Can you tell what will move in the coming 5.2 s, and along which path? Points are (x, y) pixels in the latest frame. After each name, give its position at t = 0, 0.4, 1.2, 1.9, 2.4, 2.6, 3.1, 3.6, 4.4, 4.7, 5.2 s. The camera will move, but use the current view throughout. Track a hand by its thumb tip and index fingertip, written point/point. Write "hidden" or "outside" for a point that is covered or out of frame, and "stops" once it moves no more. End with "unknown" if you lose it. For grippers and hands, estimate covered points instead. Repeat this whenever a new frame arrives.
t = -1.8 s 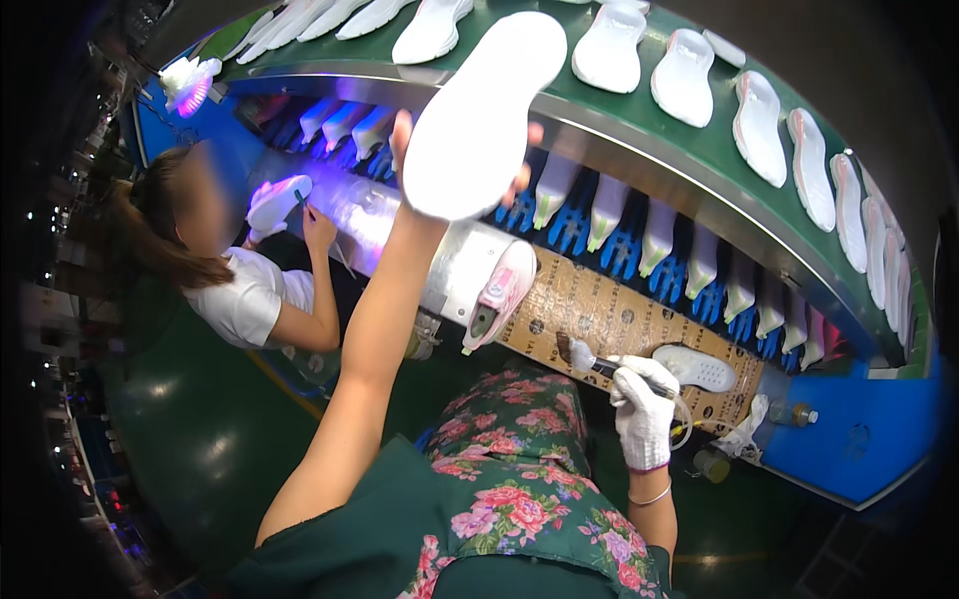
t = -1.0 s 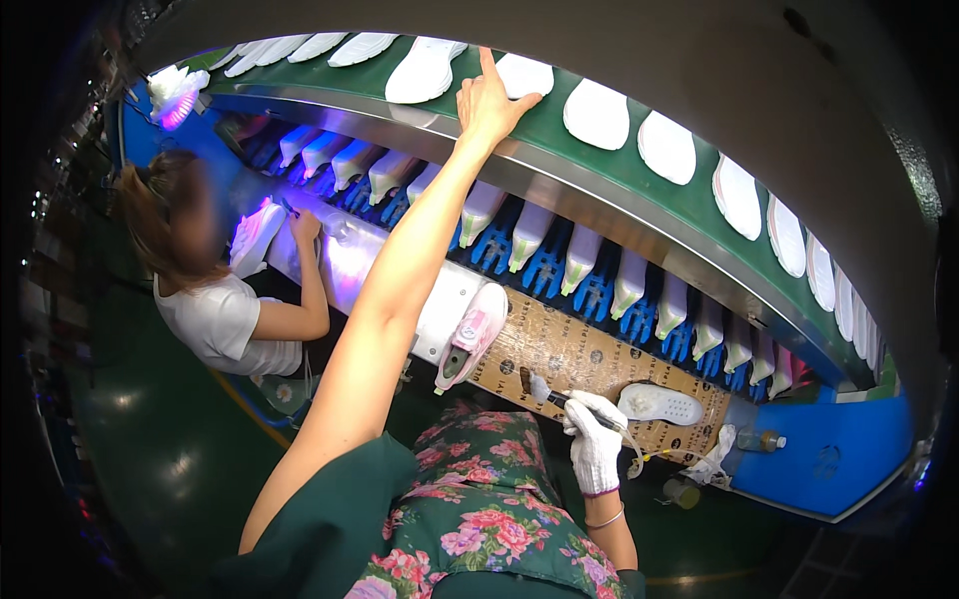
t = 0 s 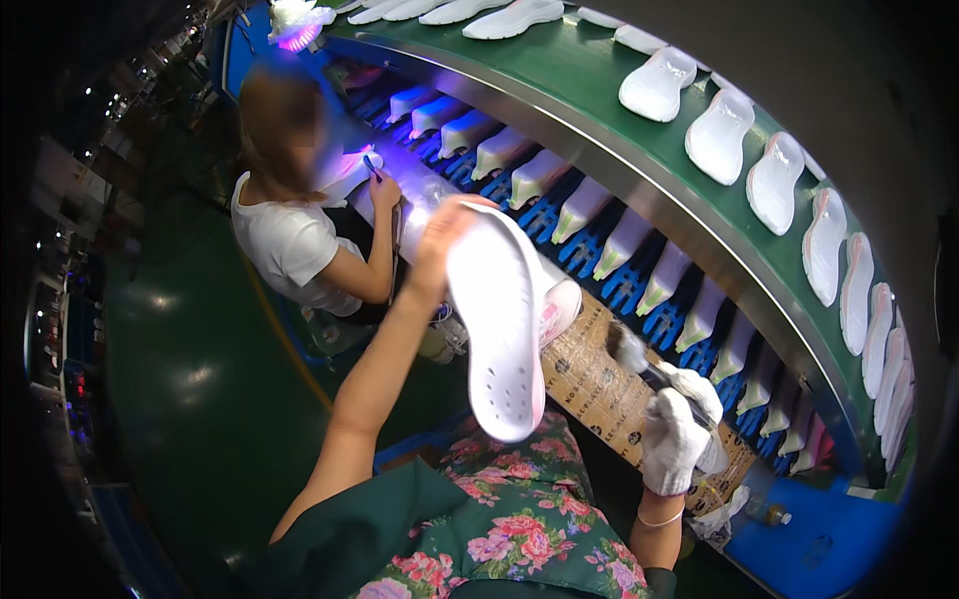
glue brush with feed tube: (656, 377) (631, 381) (622, 373) (575, 386) (558, 374) (552, 381) (539, 382) (522, 396) (552, 387) (559, 379) (548, 393)
white shoe sole: (499, 317) (582, 408) (598, 376) (591, 334) (576, 300) (572, 293) (591, 295) (607, 344) (583, 369) (591, 364) (592, 369)
left hand: (468, 212)/(487, 205) (557, 351)/(602, 389) (563, 324)/(616, 342) (540, 284)/(618, 336) (517, 258)/(604, 322) (515, 249)/(589, 312) (537, 234)/(617, 287) (606, 289)/(623, 333) (629, 369)/(599, 358) (638, 357)/(607, 350) (635, 350)/(603, 357)
right hand: (665, 394)/(673, 379) (633, 399)/(644, 389) (620, 397)/(630, 384) (570, 417)/(579, 400) (550, 407)/(551, 391) (546, 414)/(547, 400) (530, 418)/(531, 400) (522, 428)/(521, 412) (552, 413)/(551, 401) (555, 404)/(559, 392) (553, 410)/(558, 398)

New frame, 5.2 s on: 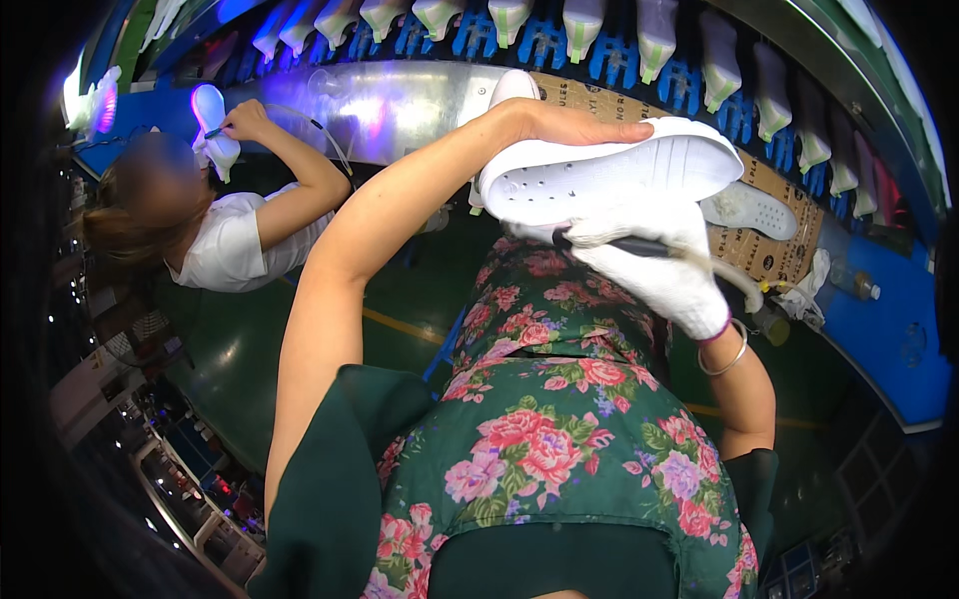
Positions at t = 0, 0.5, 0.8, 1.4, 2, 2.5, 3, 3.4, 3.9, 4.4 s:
glue brush with feed tube: (565, 237) (592, 234) (587, 217) (613, 213) (706, 205) (665, 217) (662, 256) (663, 253) (708, 180) (672, 209)
white shoe sole: (610, 174) (605, 184) (613, 185) (620, 174) (594, 200) (601, 190) (604, 196) (613, 178) (616, 179) (586, 144)
left hand: (655, 127)/(618, 148) (661, 156)/(628, 151) (671, 159)/(642, 158) (639, 111)/(648, 162) (575, 123)/(634, 184) (546, 120)/(655, 190) (510, 132)/(638, 183) (531, 105)/(650, 160) (570, 127)/(658, 176) (602, 146)/(629, 166)
right hand: (582, 257)/(582, 237) (613, 253)/(612, 233) (624, 222)/(617, 202) (629, 233)/(632, 217) (715, 232)/(725, 213) (662, 264)/(664, 248) (653, 298)/(671, 284) (679, 283)/(691, 262) (711, 215)/(729, 198) (669, 222)/(679, 200)

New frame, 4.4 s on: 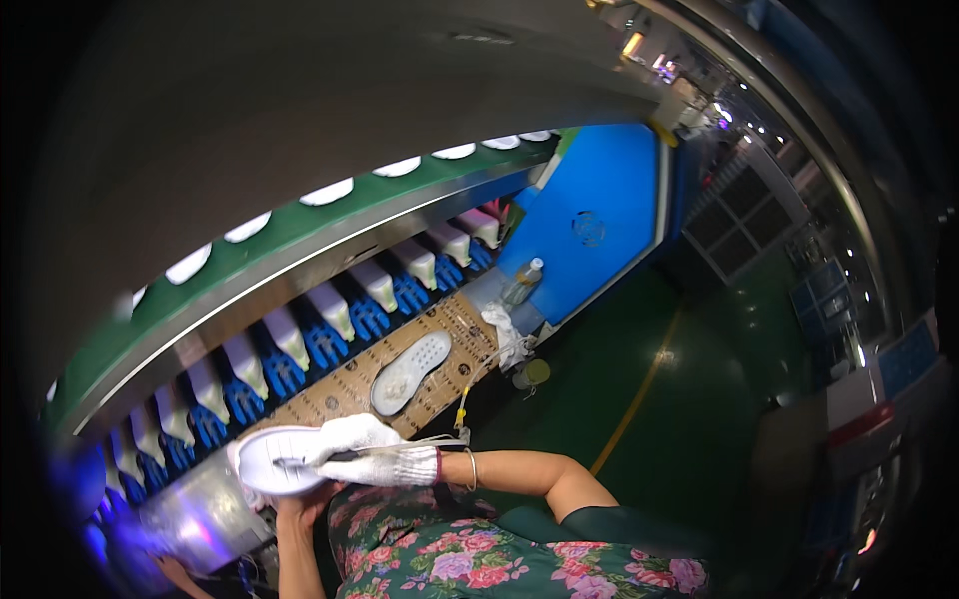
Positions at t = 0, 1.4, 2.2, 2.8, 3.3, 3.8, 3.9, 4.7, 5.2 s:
glue brush with feed tube: (318, 464) (255, 448) (256, 453) (251, 483) (248, 468) (264, 518) (259, 490) (257, 510) (261, 517)
white shoe sole: (288, 460) (292, 450) (261, 450) (205, 444) (187, 448) (186, 454) stops
left hand: (294, 453)/(320, 445) (283, 474)/(320, 430) (251, 471)/(293, 423) (208, 469)/(252, 408) (186, 470)/(220, 408) (181, 469)/(213, 407) (178, 472)/(216, 409) (167, 461)/(232, 430) (171, 463)/(230, 424)
right hand: (325, 470)/(315, 457) (287, 478)/(262, 463) (286, 474)/(268, 455) (276, 492)/(263, 483) (269, 482)/(261, 474) (287, 521)/(271, 511) (279, 499)/(268, 485) (286, 528)/(267, 519) (283, 527)/(270, 519)

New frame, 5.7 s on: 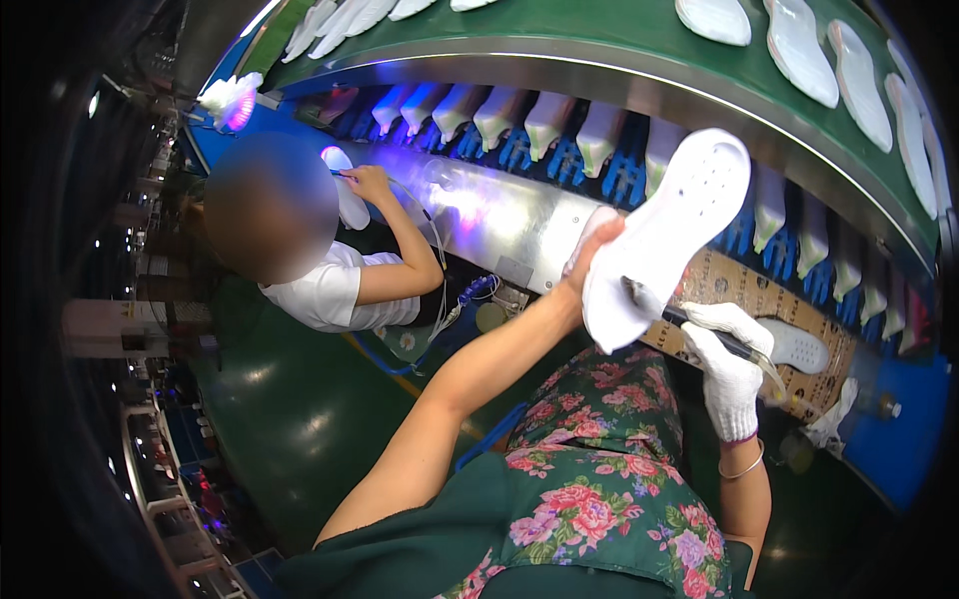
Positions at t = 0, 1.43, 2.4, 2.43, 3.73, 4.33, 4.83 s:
glue brush with feed tube: (676, 314) (664, 314) (718, 289) (714, 290) (657, 278) (609, 284) (613, 287)
white shoe sole: (667, 237) outside outside stops
white shoe sole: (472, 3) (472, 3) (479, 234) (494, 251) (634, 300) (609, 258) (590, 222)
left hand: (616, 215)/(680, 233) (637, 14)/outside (360, 177)/(371, 157) (389, 178)/(401, 159) (585, 251)/(667, 268) (557, 221)/(636, 222) (524, 199)/(638, 223)
right hand: (688, 329)/(692, 313) (676, 325)/(679, 312) (738, 305)/(741, 280) (728, 306)/(732, 282) (666, 302)/(675, 281) (622, 318)/(618, 298) (617, 332)/(611, 312)

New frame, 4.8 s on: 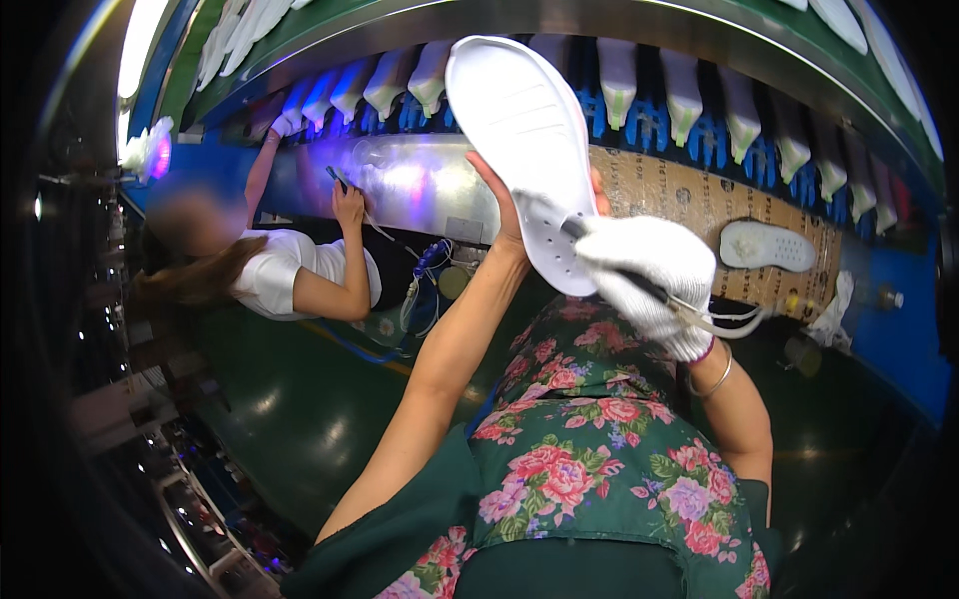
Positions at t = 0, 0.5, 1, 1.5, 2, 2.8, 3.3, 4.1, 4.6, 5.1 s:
glue brush with feed tube: (575, 229) (554, 273) (562, 262) (562, 248) (624, 203) (593, 241) (624, 153) (567, 182) (581, 193) (548, 255)
white shoe sole: (533, 165) (523, 145) (565, 136) (611, 171) (570, 169) (567, 214) (618, 215) (569, 152) (552, 135) (547, 131)
left hand: (461, 157)/(590, 153) (445, 138)/(565, 118) (486, 93)/(613, 107) (607, 117)/(635, 151) (536, 125)/(596, 131) (520, 243)/(592, 195) (565, 236)/(627, 214) (502, 172)/(600, 147) (493, 156)/(601, 133) (479, 142)/(578, 111)
right hand: (591, 277)/(580, 258) (577, 305)/(560, 288) (581, 298)/(567, 284) (583, 285)/(568, 270) (638, 219)/(637, 199) (610, 269)/(607, 248) (636, 214)/(623, 172) (588, 220)/(584, 200) (591, 237)/(586, 213) (574, 275)/(564, 260)

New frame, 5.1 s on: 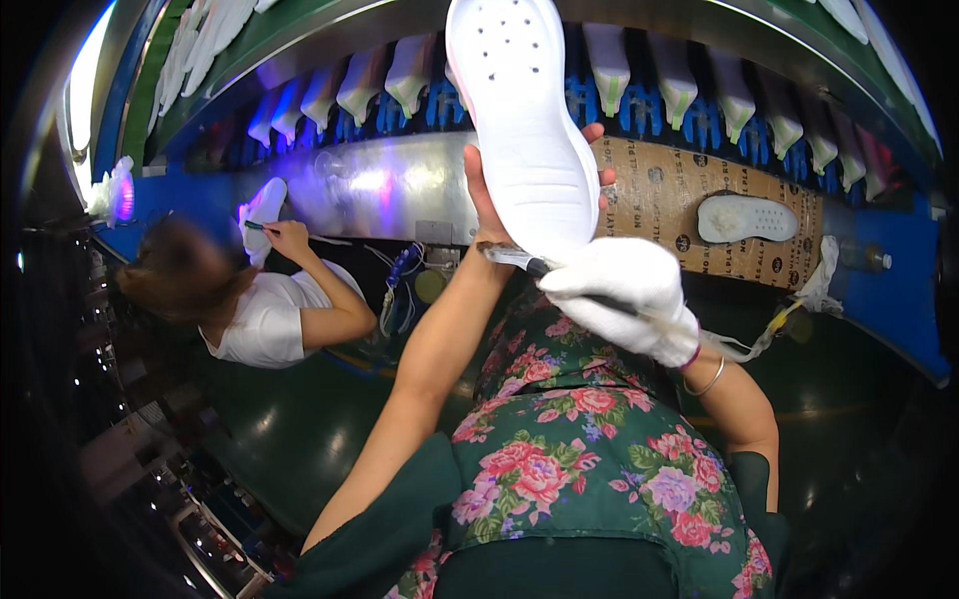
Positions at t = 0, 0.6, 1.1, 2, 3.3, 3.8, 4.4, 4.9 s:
glue brush with feed tube: (538, 268) (547, 263) (565, 250) (652, 210) (608, 210) (595, 203) (564, 201) (564, 193)
white shoe sole: (523, 127) (591, 133) (609, 126) (455, 159) outside stops
white shoe sole: outside outside outside outside (254, 10) (402, 239) (519, 256) (536, 246)
left hand: (448, 146)/(555, 99) (465, 115)/(611, 125) (501, 108)/(620, 118) (389, 228)/(512, 133) (255, 69)/(246, 61) (327, 187)/(347, 175) (465, 226)/(582, 228) (480, 219)/(574, 200)
right hand: (569, 287)/(557, 274) (572, 300)/(552, 281) (576, 286)/(573, 268) (663, 237)/(663, 211) (624, 212)/(625, 197) (620, 223)/(619, 193) (586, 227)/(589, 203) (578, 235)/(573, 217)

